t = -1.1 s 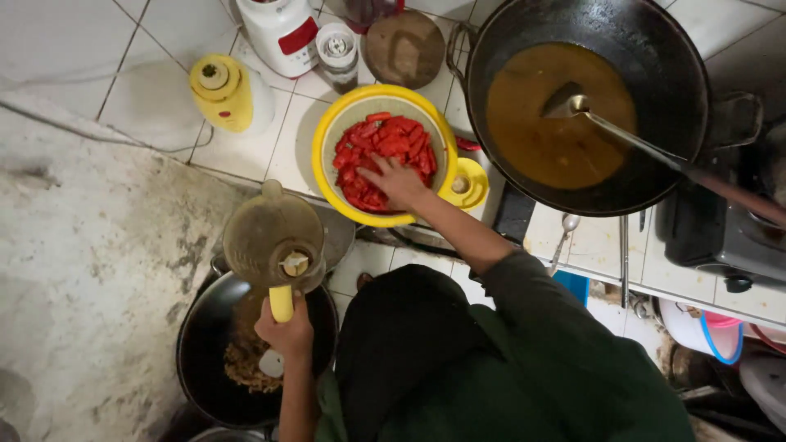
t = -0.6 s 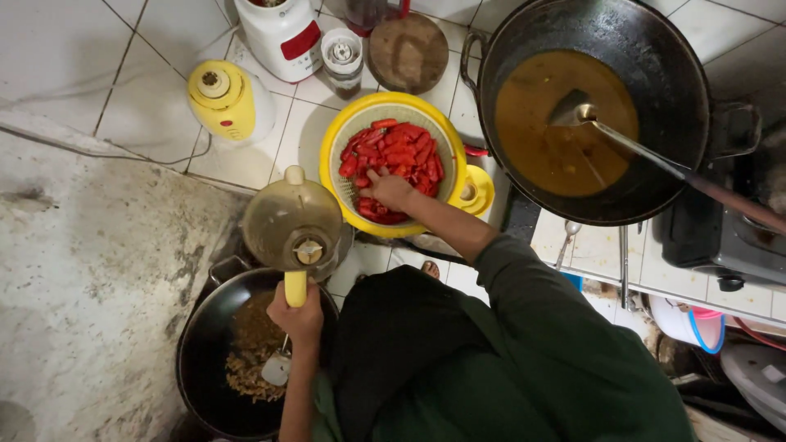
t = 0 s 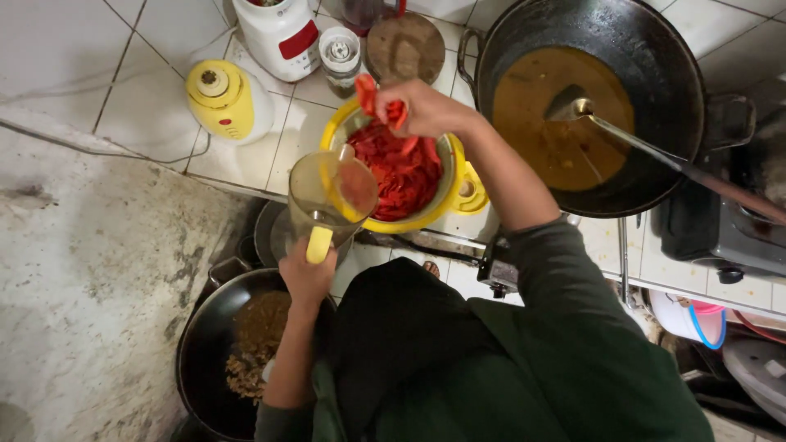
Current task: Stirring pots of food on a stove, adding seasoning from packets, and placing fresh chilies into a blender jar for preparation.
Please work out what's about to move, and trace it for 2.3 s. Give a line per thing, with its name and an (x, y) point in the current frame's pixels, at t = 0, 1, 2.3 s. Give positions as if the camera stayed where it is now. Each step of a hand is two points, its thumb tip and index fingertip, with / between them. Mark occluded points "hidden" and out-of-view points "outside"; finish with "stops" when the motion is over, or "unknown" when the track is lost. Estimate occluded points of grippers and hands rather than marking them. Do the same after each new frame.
handful of red chilies: (382, 104) (330, 211) hidden
handful of red chilies: hidden (398, 146) (334, 191)
left hand: (330, 246)/(317, 242) (328, 245)/(317, 239) (336, 234)/(324, 217)
right hand: (395, 137)/(386, 132) (393, 189)/(375, 142) (350, 211)/(315, 193)

